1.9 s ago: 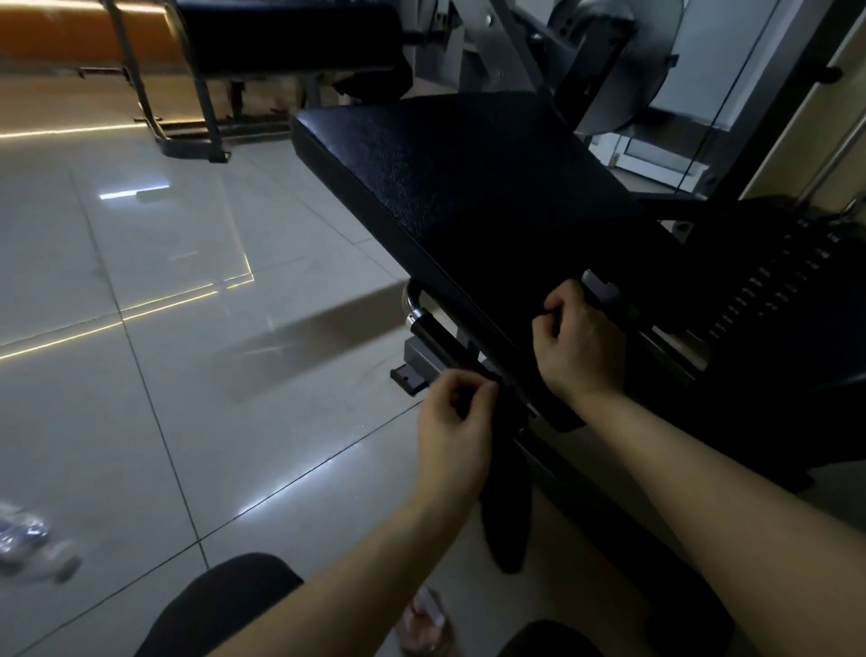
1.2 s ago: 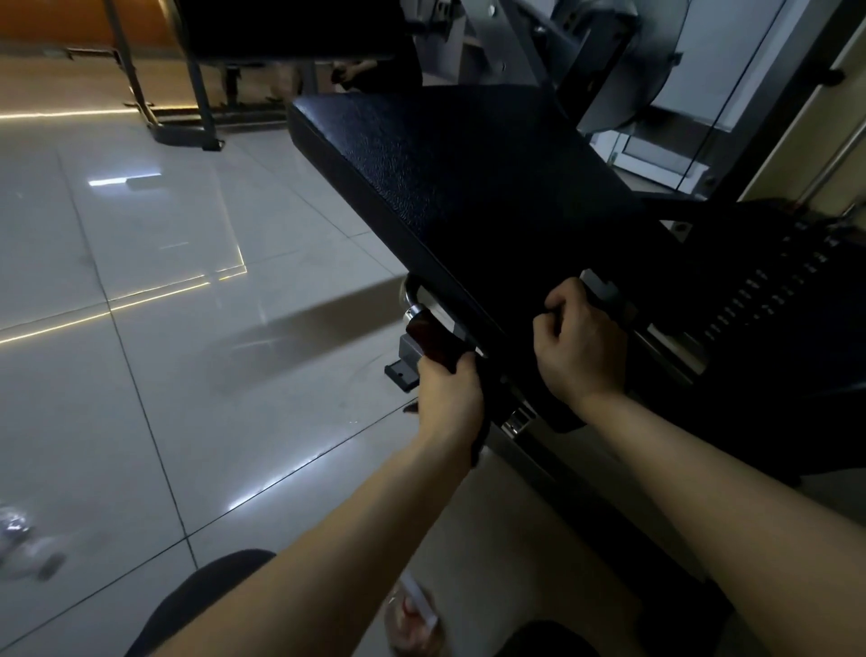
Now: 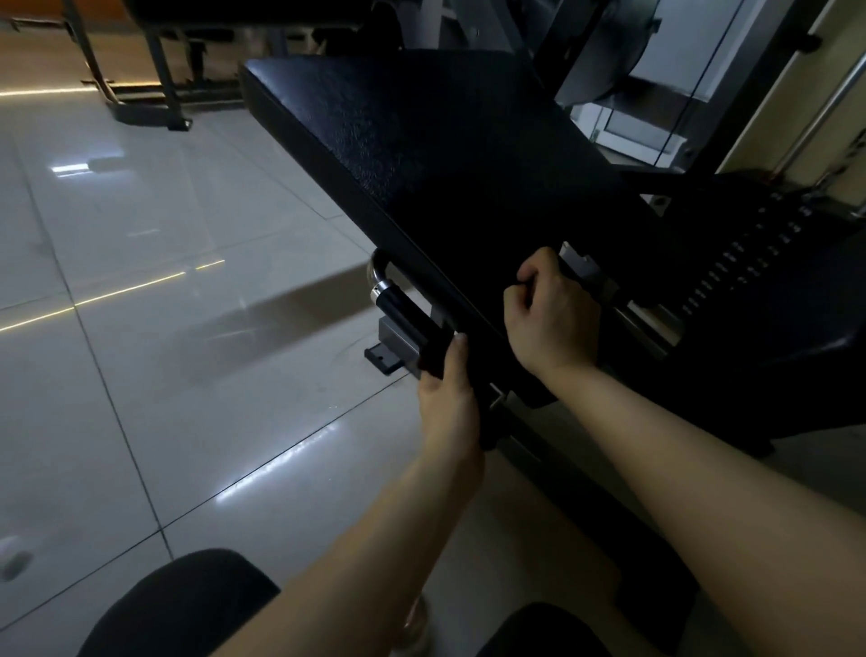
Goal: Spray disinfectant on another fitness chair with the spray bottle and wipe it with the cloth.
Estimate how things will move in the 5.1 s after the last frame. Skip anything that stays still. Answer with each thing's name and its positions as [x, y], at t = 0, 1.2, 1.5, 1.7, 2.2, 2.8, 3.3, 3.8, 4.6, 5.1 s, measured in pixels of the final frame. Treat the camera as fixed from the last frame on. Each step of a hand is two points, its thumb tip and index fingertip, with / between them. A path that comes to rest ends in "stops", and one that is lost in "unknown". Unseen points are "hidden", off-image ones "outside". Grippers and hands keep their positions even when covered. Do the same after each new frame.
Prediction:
dark cleaning cloth: [474, 379] [379, 319] [387, 270] [409, 336] [396, 323] [378, 333] [381, 272] [391, 333] [404, 348] [422, 369]
left hand: [466, 337]/[474, 344] [348, 241]/[365, 271] [388, 268]/[383, 259] [363, 252]/[371, 259] [388, 276]/[405, 257] [384, 258]/[395, 258] [376, 274]/[387, 261] [383, 250]/[395, 255] [386, 252]/[396, 256] [389, 282]/[387, 282]

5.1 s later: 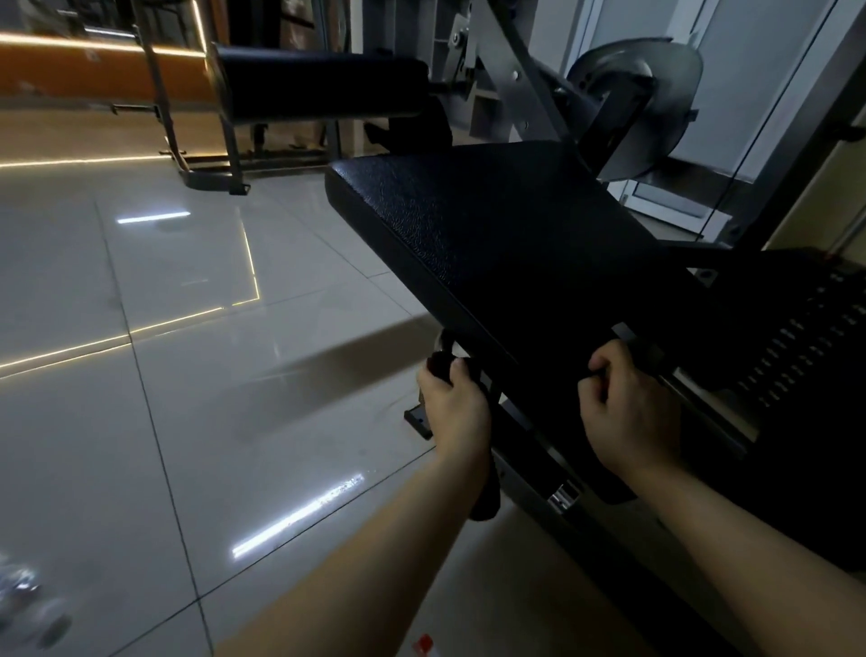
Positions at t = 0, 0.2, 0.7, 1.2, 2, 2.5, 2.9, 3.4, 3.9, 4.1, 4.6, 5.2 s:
dark cleaning cloth: [487, 454] [466, 422] [499, 459] [488, 410] [532, 445] [485, 369] [477, 428] [499, 430] [500, 433] [511, 440] [504, 429] [547, 571]
left hand: [456, 363]/[452, 361] [446, 330]/[457, 345] [457, 368]/[460, 370] [475, 387]/[480, 396] [542, 431]/[536, 429] [484, 382]/[486, 368] [560, 467]/[574, 461] [549, 468]/[540, 434] [479, 383]/[482, 373] [515, 446]/[499, 408] [470, 407]/[490, 412] [499, 487]/[518, 489]
right hand: [589, 376]/[592, 367] [589, 376]/[592, 367] [589, 374]/[594, 369] [585, 372]/[591, 369] [589, 370]/[597, 372] [594, 372]/[599, 376] [588, 369]/[597, 372] [587, 371]/[593, 373] [589, 371]/[596, 371] [588, 368]/[595, 369] [589, 369]/[596, 372] [592, 411]/[589, 399]

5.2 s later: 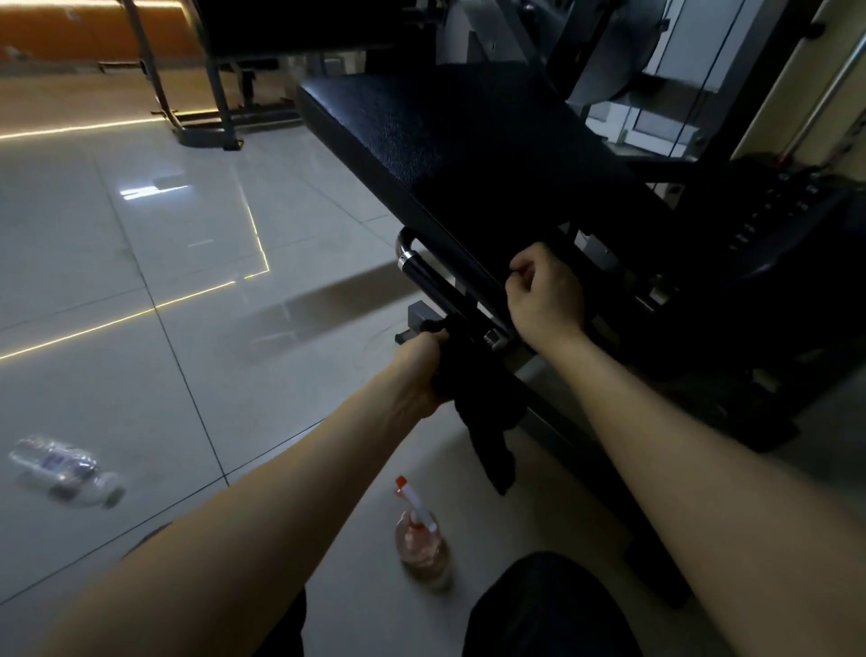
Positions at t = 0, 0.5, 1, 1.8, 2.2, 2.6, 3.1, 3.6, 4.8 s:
dark cleaning cloth: [480, 400] [350, 426] [338, 407] outside outside outside [652, 67] [594, 137] [595, 141]
clear spray bottle with white and red trigger head: [421, 539] [415, 536] [424, 521] [488, 89] [659, 27] [698, 155] [692, 150] [671, 216] [728, 262]
left hand: [443, 340]/[459, 342] [353, 403]/[365, 386] [346, 424]/[361, 414] outside outside outside [673, 68]/[664, 72] [602, 132]/[599, 146] [600, 142]/[604, 142]
right hand: [515, 274]/[514, 266] [400, 509]/[416, 474] [413, 482]/[415, 490] outside outside [719, 44]/[699, 47] [693, 59]/[674, 45] [649, 132]/[635, 147] [716, 180]/[679, 195]

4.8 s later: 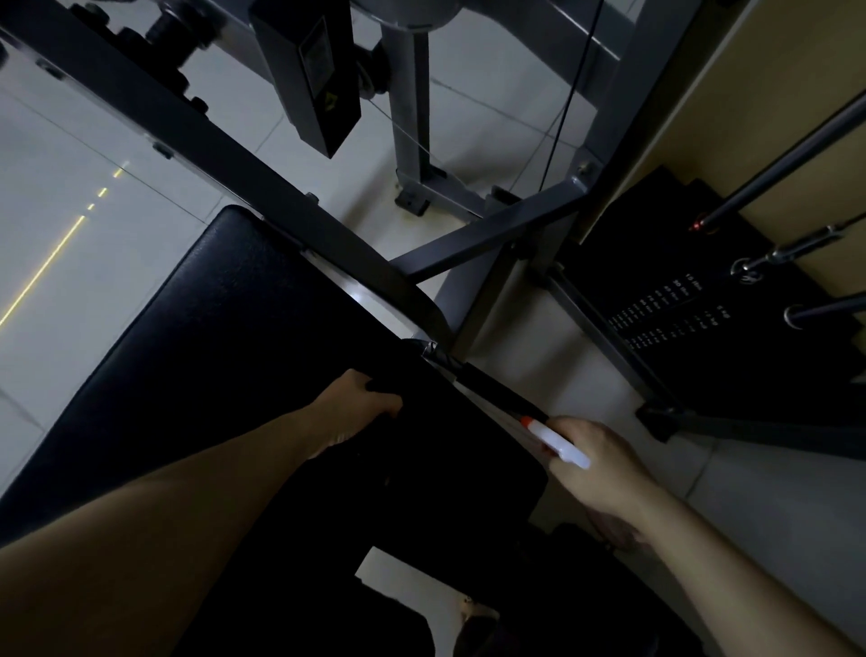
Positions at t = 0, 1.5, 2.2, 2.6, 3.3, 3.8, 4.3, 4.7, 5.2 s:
dark cleaning cloth: [388, 420] [382, 414] [382, 420] [384, 425] [395, 428] [446, 513] [436, 521] [409, 516] [446, 356]
clear spray bottle with white and red trigger head: [589, 485] [526, 398] [556, 468] [547, 498] [560, 540] [563, 549] [569, 555] [552, 551] [552, 551]
left hand: [399, 405]/[404, 403] [397, 405]/[399, 403] [396, 408]/[399, 406] [399, 406]/[401, 405] [407, 417]/[402, 418] [452, 496]/[452, 479] [437, 494]/[434, 487] [425, 483]/[418, 457] [416, 347]/[430, 330]
right hand: [558, 453]/[523, 435] [484, 367]/[451, 353] [512, 431]/[490, 411] [517, 461]/[504, 415] [527, 572]/[576, 558] [539, 590]/[550, 574] [519, 571]/[522, 581] [450, 521]/[439, 527] [469, 356]/[477, 339]

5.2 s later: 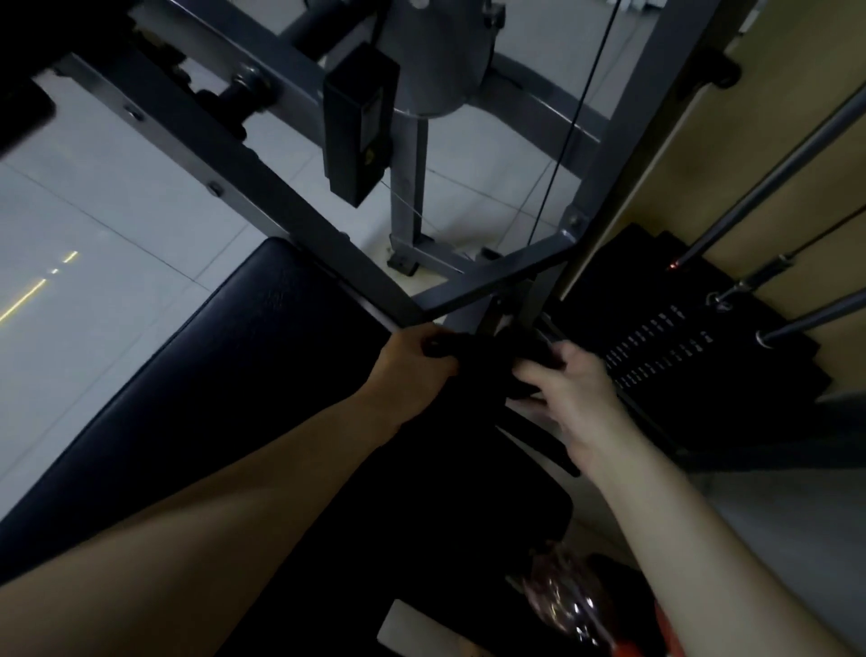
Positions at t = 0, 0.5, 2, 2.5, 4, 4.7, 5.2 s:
dark cleaning cloth: [484, 368] [431, 352] [430, 371] [431, 365] [425, 361] [436, 362] [431, 373]
left hand: [455, 361]/[467, 345] [382, 337]/[373, 327] [385, 341]/[373, 328] stops
right hand: [508, 365]/[513, 351] [432, 357]/[443, 357] [430, 379]/[410, 372] [436, 368]/[422, 368] [424, 373]/[416, 371] [436, 364]/[439, 368] [424, 372]/[423, 374]

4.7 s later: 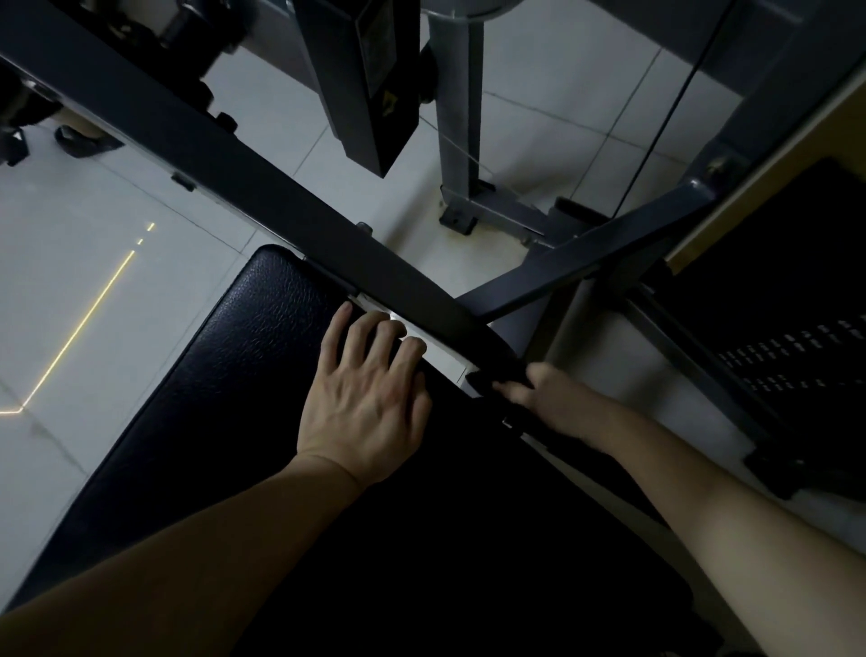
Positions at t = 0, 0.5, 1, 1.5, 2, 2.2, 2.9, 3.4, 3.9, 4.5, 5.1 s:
dark cleaning cloth: [498, 386] [491, 392] [507, 402] [507, 406] [542, 410] [511, 421] [535, 435] [522, 388] [494, 397] [483, 395] [500, 400]
right hand: [497, 387]/[502, 397] [482, 396]/[481, 391] [499, 418]/[491, 409] [498, 374]/[505, 397] [535, 406]/[523, 408] [509, 396]/[510, 422] [507, 405]/[524, 434] [498, 405]/[498, 416] [493, 391]/[484, 396] [466, 375]/[477, 396] [499, 402]/[474, 398]

